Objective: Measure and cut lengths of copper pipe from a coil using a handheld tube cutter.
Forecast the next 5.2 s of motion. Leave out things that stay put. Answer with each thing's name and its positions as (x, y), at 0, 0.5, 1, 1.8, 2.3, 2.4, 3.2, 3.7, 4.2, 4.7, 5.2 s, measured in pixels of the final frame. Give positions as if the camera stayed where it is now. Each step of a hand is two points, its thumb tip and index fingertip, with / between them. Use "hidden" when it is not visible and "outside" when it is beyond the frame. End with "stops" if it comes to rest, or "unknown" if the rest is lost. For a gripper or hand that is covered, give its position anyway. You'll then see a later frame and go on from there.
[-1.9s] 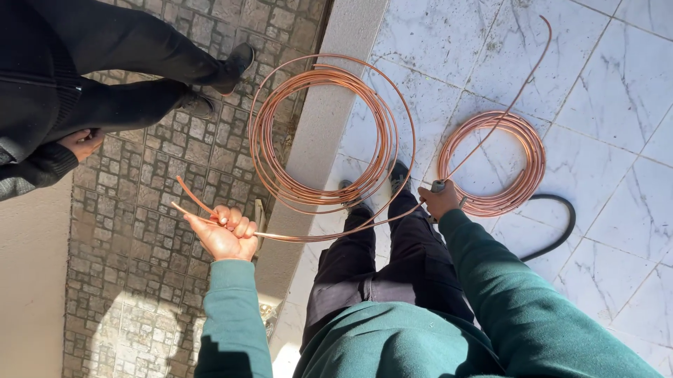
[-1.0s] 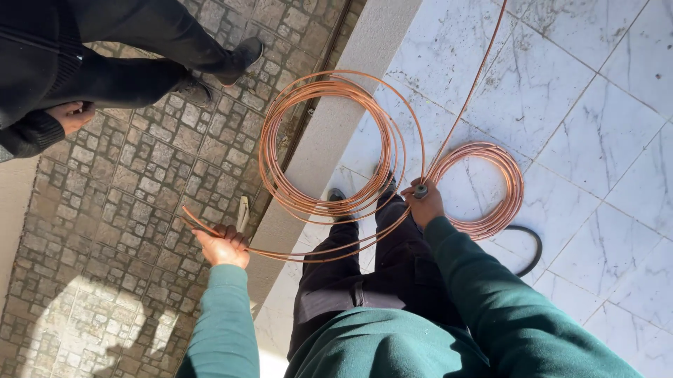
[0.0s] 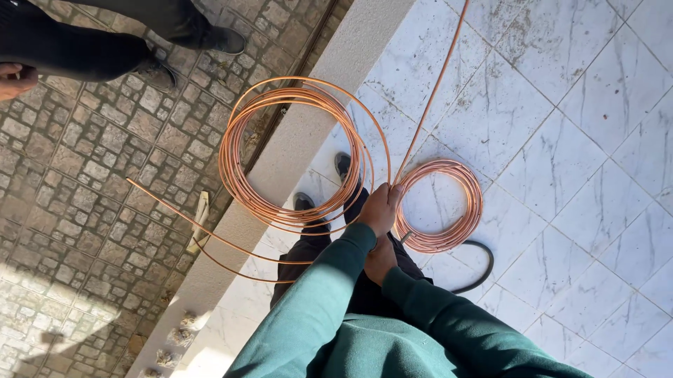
grey metal tube cutter: (404, 172) (432, 104) (336, 94) (325, 88) (324, 87) (320, 83) (329, 73) (313, 62) (334, 23) outside (381, 0)
long curved copper pipe length: (393, 189) (409, 158) (366, 124) (345, 99) (310, 91) (309, 87) (325, 80) (312, 71) (329, 29) (377, 2) (376, 3)
left hand: (400, 186)/(392, 197) (388, 195)/(385, 208) (383, 200)/(382, 215) (393, 191)/(390, 201) (218, 175)/(206, 175) (214, 167)/(214, 165) (226, 187)/(223, 184) (237, 197)/(240, 194) (230, 197)/(234, 194) (228, 196)/(232, 198) (245, 211)/(244, 205)
right hand: (353, 246)/(360, 234) (406, 105)/(431, 79) (333, 98)/(308, 79) (316, 96)/(293, 72) (307, 89)/(290, 77) (305, 87)/(290, 75) (329, 81)/(300, 73) (307, 76)/(308, 67) (326, 40)/(330, 30) (374, 11)/(380, 2) (373, 13)/(379, 1)

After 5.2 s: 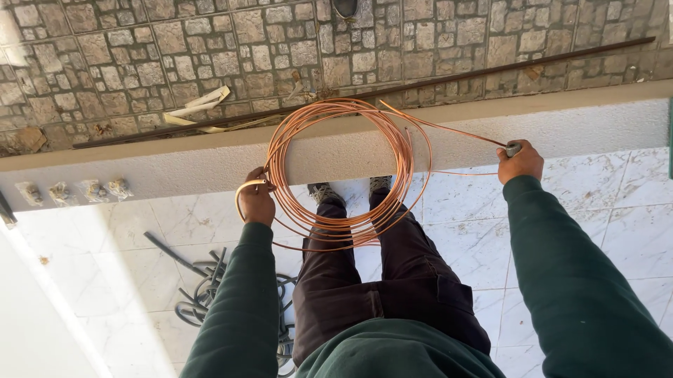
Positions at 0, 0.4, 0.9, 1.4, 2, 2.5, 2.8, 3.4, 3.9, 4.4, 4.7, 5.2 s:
grey metal tube cutter: (512, 150) (450, 167) (408, 187) (451, 209) (284, 176) (312, 187) (314, 213) (292, 214) stops
large copper pipe coil: (340, 167) (341, 168) (333, 168) (337, 170) (336, 181) (327, 179) (328, 180) (328, 183) (326, 176) stops
long curved copper pipe length: (509, 150) (517, 224) stops
left hand: (263, 177)/(266, 170) (263, 183)/(268, 181) (258, 172)/(261, 174) (258, 174)/(265, 174) (262, 208)/(266, 208) (257, 216)/(268, 218) unknown
right hand: (498, 151)/(510, 148) (440, 170)/(450, 164) (402, 181)/(416, 177) (442, 198)/(448, 191) (264, 168)/(269, 172) (302, 188)/(319, 185) (309, 212)/(326, 200) (301, 205)/(299, 217) (293, 209)/(296, 222) (307, 216)/(314, 222) (305, 220)/(307, 219) (303, 227)/(304, 215)

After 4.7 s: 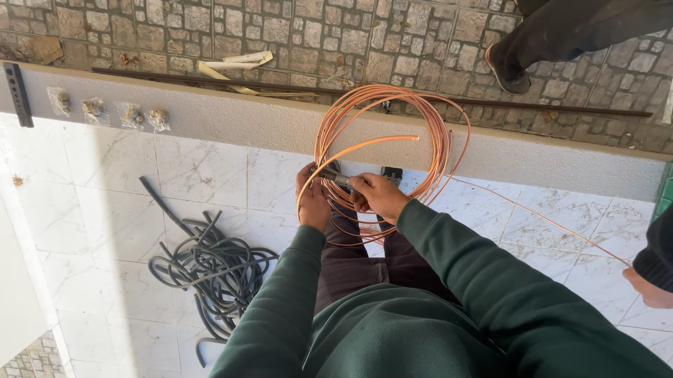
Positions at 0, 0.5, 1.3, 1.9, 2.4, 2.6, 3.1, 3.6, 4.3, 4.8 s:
large copper pipe coil: (382, 150) (381, 151) (381, 148) (381, 149) (381, 148) (381, 148) (382, 150) (382, 150) (370, 153) (369, 160)
right hand: (353, 184)/(351, 185) (349, 191)/(349, 181) (343, 184)/(339, 190) (351, 186)/(354, 179) (352, 182)/(351, 188) (347, 194)/(349, 181) (350, 192)/(357, 174) (351, 180)/(363, 198) (340, 194)/(358, 179) (345, 180)/(364, 195)

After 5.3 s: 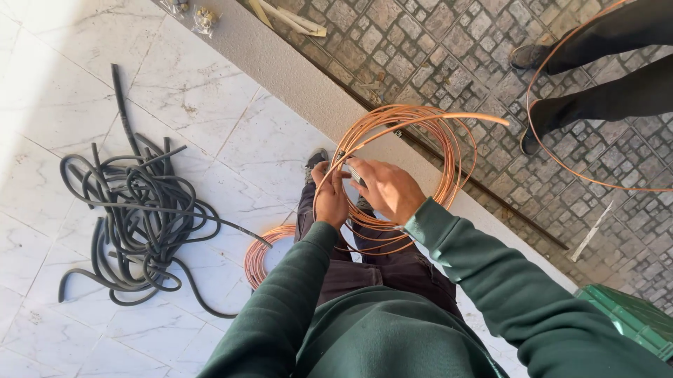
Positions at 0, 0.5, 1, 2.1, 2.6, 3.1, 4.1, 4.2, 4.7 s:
grey metal tube cutter: (349, 167) (332, 151) (376, 178) (378, 173) (362, 147) (368, 139) (365, 169) (365, 165) (370, 171)
large copper pipe coil: (395, 170) (388, 166) (384, 171) (390, 168) (354, 183) (356, 175) (391, 176) (392, 176) (386, 175)
left hand: (339, 171)/(335, 164) (341, 168)/(335, 159) (366, 189)/(358, 170) (361, 172)/(353, 172) (365, 176)/(355, 141) (375, 181)/(360, 148) (358, 184)/(366, 171) (360, 183)/(367, 172) (352, 173)/(355, 176)
right hand: (353, 185)/(352, 159) (323, 166)/(320, 138) (369, 174)/(384, 172) (381, 200)/(396, 176) (359, 110)/(376, 110) (382, 122)/(388, 124) (367, 191)/(385, 164) (358, 187)/(372, 167) (369, 201)/(384, 200)

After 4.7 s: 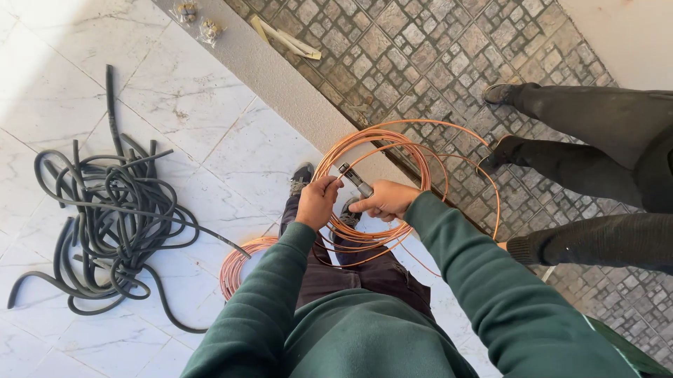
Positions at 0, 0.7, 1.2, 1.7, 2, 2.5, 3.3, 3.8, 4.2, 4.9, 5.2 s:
grey metal tube cutter: (356, 182) (353, 178) (362, 185) (351, 181) (353, 179) (347, 175) (346, 179) (351, 183) (355, 184) (416, 155) (457, 218)
looped copper pipe length: hidden hidden hidden hidden hidden hidden hidden hidden hidden (330, 126) (321, 154)
left hand: (340, 183)/(342, 187) (351, 191)/(334, 160) (354, 195)/(362, 183) (339, 185)/(333, 187) (352, 193)/(333, 174) (347, 194)/(337, 158) (345, 194)/(341, 167) (338, 185)/(334, 167) (359, 202)/(347, 186) (327, 175)/(328, 175) (320, 167)/(322, 170)
right hand: (355, 209)/(369, 210) (330, 166)/(347, 138) (359, 202)/(378, 179) (347, 195)/(357, 180) (330, 168)/(351, 154) (341, 182)/(347, 160) (348, 191)/(351, 173) (355, 202)/(369, 204) (322, 169)/(339, 161) (422, 132)/(423, 134) (447, 202)/(448, 211)

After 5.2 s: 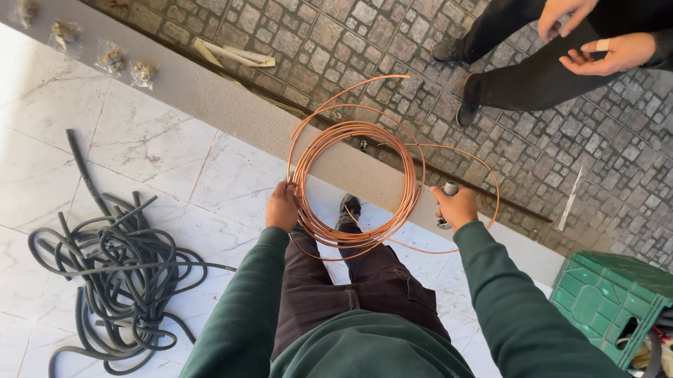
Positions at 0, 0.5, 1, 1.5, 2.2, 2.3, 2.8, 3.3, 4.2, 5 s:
grey metal tube cutter: (447, 202) (431, 172) (386, 301) (344, 332) (360, 357) (383, 366) outside outside (328, 353) (372, 360)
looped copper pipe length: (289, 173) (279, 175) (310, 228) (338, 255) (311, 308) (317, 318) (416, 339) (432, 351) (300, 343) (200, 335)
left hand: (292, 186)/(296, 189) (291, 177)/(296, 184) (293, 180)/(286, 174) (254, 236)/(249, 237) (250, 312)/(238, 315) (267, 326)/(258, 324) (340, 352)/(331, 328) outside outside outside
right hand: (432, 188)/(436, 196) (421, 171)/(430, 175) (365, 304)/(369, 291) (334, 342)/(334, 332) (356, 360)/(351, 354) (371, 364)/(373, 357) outside outside/(490, 377) (320, 363)/(322, 355) (366, 367)/(373, 359)

